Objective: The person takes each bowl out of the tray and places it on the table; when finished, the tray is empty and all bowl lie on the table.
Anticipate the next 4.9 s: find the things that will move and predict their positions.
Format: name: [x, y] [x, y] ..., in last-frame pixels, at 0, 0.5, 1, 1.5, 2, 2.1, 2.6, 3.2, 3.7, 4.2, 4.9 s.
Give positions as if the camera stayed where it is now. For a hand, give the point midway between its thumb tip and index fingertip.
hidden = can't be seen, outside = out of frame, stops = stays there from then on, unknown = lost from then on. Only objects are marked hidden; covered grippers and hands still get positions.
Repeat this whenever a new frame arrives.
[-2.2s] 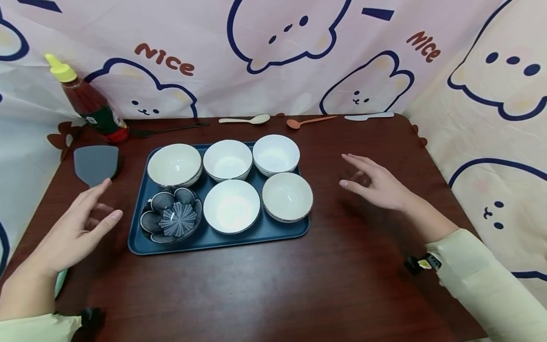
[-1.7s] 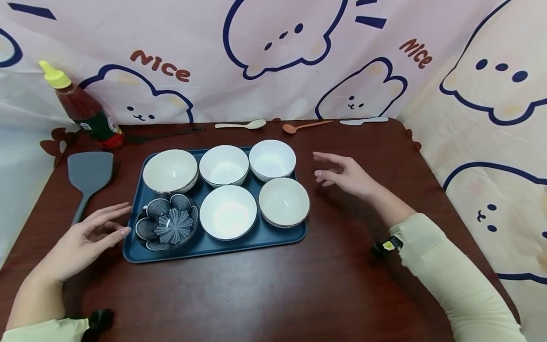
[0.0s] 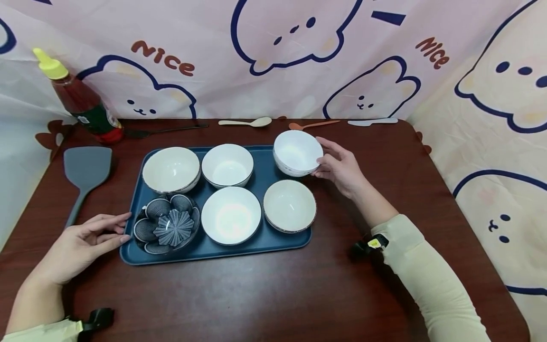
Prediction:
white patterned bowl: [297, 153] [317, 149] stops
small cream bowl with brown rim: [290, 206] [290, 206] [290, 206] [290, 206] [290, 206] [290, 206] [290, 206] [290, 207] [299, 208] [329, 195] [361, 173]
right hand: [311, 148] [331, 145] [331, 146] [337, 149] [334, 171] [329, 178] [307, 195] [299, 196] [310, 197] [341, 186] [375, 167]

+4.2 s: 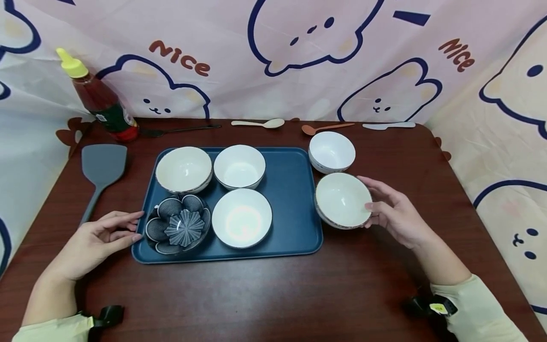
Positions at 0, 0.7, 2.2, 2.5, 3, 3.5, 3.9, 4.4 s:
small cream bowl with brown rim: [343, 200] [377, 179] [377, 155] stops
right hand: [355, 191] [391, 172] [388, 150] [394, 150] [404, 157] [379, 168] [340, 181] [298, 179]

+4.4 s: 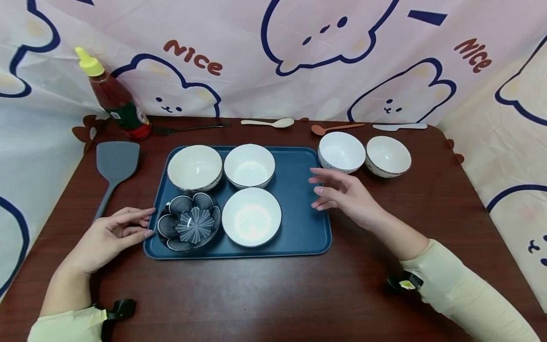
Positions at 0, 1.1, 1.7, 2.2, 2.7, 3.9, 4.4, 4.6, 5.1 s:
white bowl with black rim: [250, 166] [250, 167] [252, 165] [264, 164] [287, 163] [333, 191] [350, 195] [354, 195] [356, 195]
right hand: [308, 180] [263, 157] [266, 156] [278, 155] [303, 155] [348, 182] [364, 187] [369, 186] [369, 186]

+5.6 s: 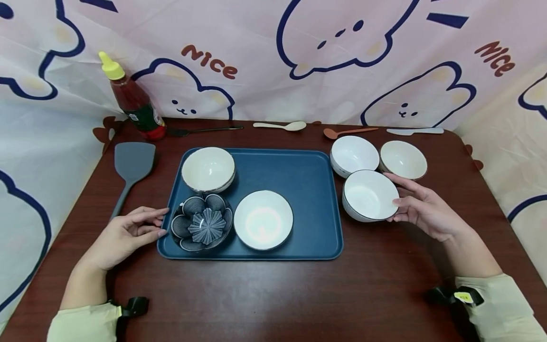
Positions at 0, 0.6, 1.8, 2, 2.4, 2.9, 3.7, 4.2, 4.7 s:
large white bowl with black rim: [263, 219] [263, 219] [263, 219] [263, 219] [263, 219] [263, 219] [265, 222] [280, 219] [307, 224]
right hand: [384, 187] [381, 193] [364, 187] [350, 188] [313, 196] [283, 207] [279, 207] [295, 205] [323, 209]

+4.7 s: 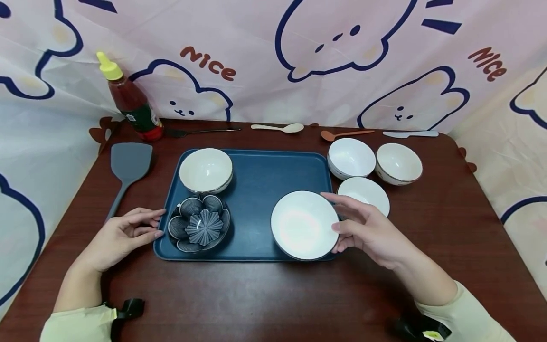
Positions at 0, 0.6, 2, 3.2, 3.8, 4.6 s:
large white bowl with black rim: [305, 225] [352, 221] [437, 202] [418, 206] stops
right hand: [321, 210] [369, 205] [458, 193] [433, 199] [436, 199] [422, 184]

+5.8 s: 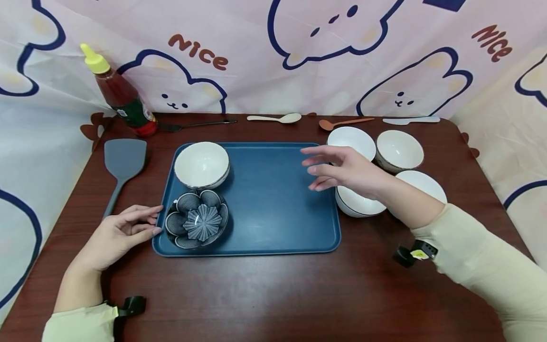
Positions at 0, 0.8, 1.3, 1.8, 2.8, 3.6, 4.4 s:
large cream bowl with brown rim: [202, 166] [202, 166] [202, 166] [202, 166] [205, 161] [225, 157] [259, 191]
right hand: [301, 160] [255, 152] [230, 152] [215, 151] [216, 151] [240, 145] [276, 176]

